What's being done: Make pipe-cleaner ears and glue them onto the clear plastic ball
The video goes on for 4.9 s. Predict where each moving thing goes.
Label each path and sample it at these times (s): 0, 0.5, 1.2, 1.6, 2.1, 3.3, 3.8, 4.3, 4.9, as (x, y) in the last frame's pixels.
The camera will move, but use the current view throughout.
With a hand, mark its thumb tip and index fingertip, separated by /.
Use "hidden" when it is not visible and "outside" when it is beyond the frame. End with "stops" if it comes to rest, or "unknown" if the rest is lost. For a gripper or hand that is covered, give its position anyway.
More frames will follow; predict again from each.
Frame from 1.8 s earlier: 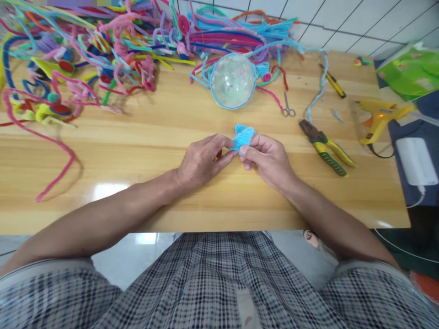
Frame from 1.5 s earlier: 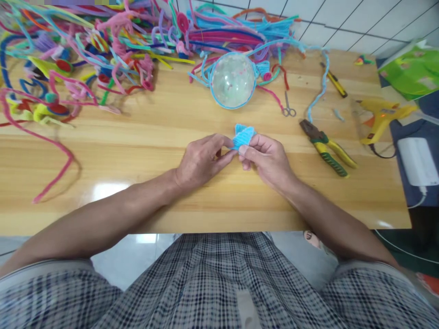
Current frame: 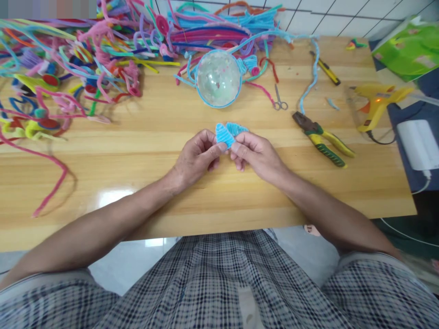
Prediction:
blue triangular pipe-cleaner ear: (224, 136) (224, 138) (225, 138) (222, 142) (228, 146) (232, 140) (232, 145) (235, 142) (235, 146)
left hand: (235, 144)/(218, 149) (237, 144)/(220, 151) (237, 145)/(223, 151) (240, 154)/(228, 155) (237, 146)/(222, 162) (233, 151)/(225, 151) (231, 149)/(224, 149) (230, 149)/(219, 133) (228, 146)/(222, 147)
right hand: (226, 142)/(234, 154) (231, 150)/(228, 152) (230, 147)/(231, 150) (229, 149)/(232, 156) (225, 144)/(233, 143) (225, 149)/(234, 145) (219, 154)/(229, 149) (221, 150)/(230, 147) (226, 152)/(227, 149)

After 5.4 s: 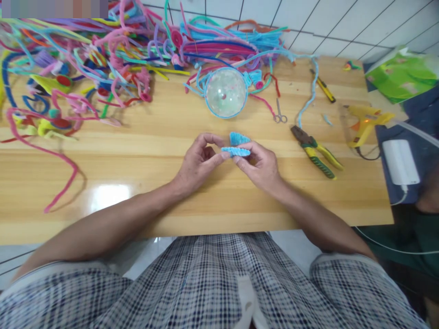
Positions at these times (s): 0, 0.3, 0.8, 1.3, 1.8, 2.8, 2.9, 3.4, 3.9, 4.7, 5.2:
blue triangular pipe-cleaner ear: (236, 152) (235, 152) (238, 150) (238, 150) (238, 150) (238, 150) (238, 150) (238, 150) (240, 153) (234, 160) (236, 165)
left hand: (231, 154)/(220, 144) (231, 150)/(221, 158) (237, 162)/(226, 169) (236, 162)/(227, 170) (237, 162)/(223, 170) (233, 164)/(227, 171) (232, 164)/(226, 172) (221, 152)/(220, 161) (223, 155)/(223, 160) (237, 167)/(236, 163) (235, 169)/(237, 168)
right hand: (231, 157)/(232, 154) (237, 153)/(239, 148) (236, 162)/(234, 169) (235, 162)/(235, 169) (235, 161)/(235, 168) (238, 163)/(238, 169) (238, 164)/(237, 170) (258, 150)/(262, 157) (247, 158)/(248, 156) (238, 161)/(237, 163) (234, 166)/(236, 167)

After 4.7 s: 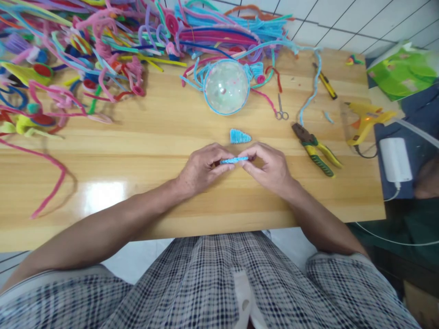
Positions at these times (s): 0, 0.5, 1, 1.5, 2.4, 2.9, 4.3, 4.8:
blue triangular pipe-cleaner ear: (235, 160) (237, 165) (270, 105) (270, 105) (270, 105) (270, 105) (270, 105) (269, 101)
blue triangular pipe-cleaner ear: (239, 137) (239, 137) (239, 137) (234, 151) (236, 152) (236, 152) (248, 127) (248, 127)
left hand: (238, 168)/(237, 162) (237, 169)/(238, 168) (227, 154)/(227, 147) (232, 157)/(230, 148) (233, 163)/(232, 156) (231, 162)/(232, 160) (211, 158)/(219, 163) (219, 153)/(222, 153)
right hand: (239, 161)/(239, 162) (235, 166)/(237, 167) (251, 138)/(252, 130) (236, 154)/(236, 155) (232, 148)/(231, 141) (232, 152)/(231, 143) (280, 103)/(278, 103) (271, 108)/(272, 108)

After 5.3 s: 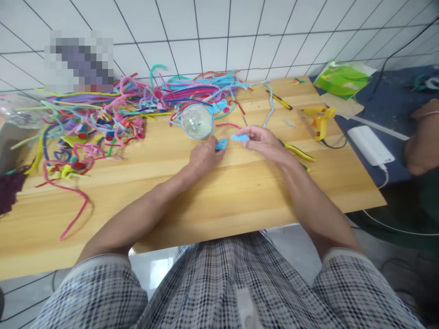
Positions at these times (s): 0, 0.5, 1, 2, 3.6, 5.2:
blue triangular pipe-cleaner ear: (240, 138) (231, 145) (229, 141) (209, 99) (206, 102) (205, 101)
blue triangular pipe-cleaner ear: (221, 144) (216, 149) (206, 143) (181, 100) (178, 101) (177, 102)
left hand: (223, 149)/(217, 146) (218, 157)/(209, 155) (209, 148)/(197, 141) (185, 101)/(180, 104) (184, 103)/(179, 109) (185, 107)/(181, 110)
right hand: (239, 145)/(236, 137) (227, 143)/(235, 149) (225, 141)/(229, 143) (206, 100)/(211, 101) (202, 104)/(211, 109) (201, 105)/(214, 108)

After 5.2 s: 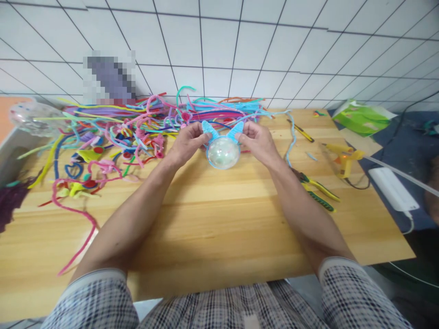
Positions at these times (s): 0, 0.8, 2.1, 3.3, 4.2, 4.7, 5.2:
blue triangular pipe-cleaner ear: (236, 131) (236, 131) (239, 133) (239, 133) (238, 135) (242, 144) (244, 152)
blue triangular pipe-cleaner ear: (209, 131) (211, 131) (210, 133) (210, 134) (211, 137) (214, 151) (212, 155)
clear plastic ball with blue trim: (224, 153) (224, 153) (224, 153) (224, 153) (226, 160) (232, 172) (230, 175)
left hand: (216, 136)/(209, 136) (218, 138)/(208, 139) (217, 140)/(210, 140) (219, 140)/(212, 140) (221, 143)/(212, 143) (224, 156)/(212, 159) (224, 163)/(217, 157)
right hand: (231, 134)/(243, 137) (230, 134)/(241, 138) (233, 138)/(244, 140) (232, 138)/(240, 138) (235, 143)/(242, 142) (235, 152)/(249, 155) (235, 160)/(247, 160)

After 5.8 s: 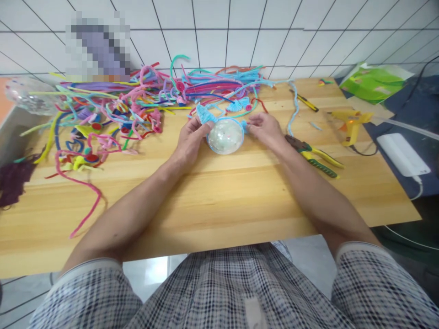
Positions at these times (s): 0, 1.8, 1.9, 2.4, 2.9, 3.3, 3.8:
yellow hot glue gun: (353, 121) (353, 121) (351, 123) (375, 104) (281, 110) (266, 108) (269, 115)
left hand: (215, 120)/(210, 125) (223, 126)/(216, 122) (223, 127)/(214, 123) (215, 119)/(211, 123) (212, 114)/(210, 123) (213, 113)/(209, 125) (216, 113)/(212, 120)
right hand: (245, 127)/(247, 122) (338, 138)/(345, 143) (342, 133)/(350, 134) (352, 115)/(355, 111) (262, 125)/(263, 122) (249, 124)/(250, 123) (251, 129)/(250, 129)

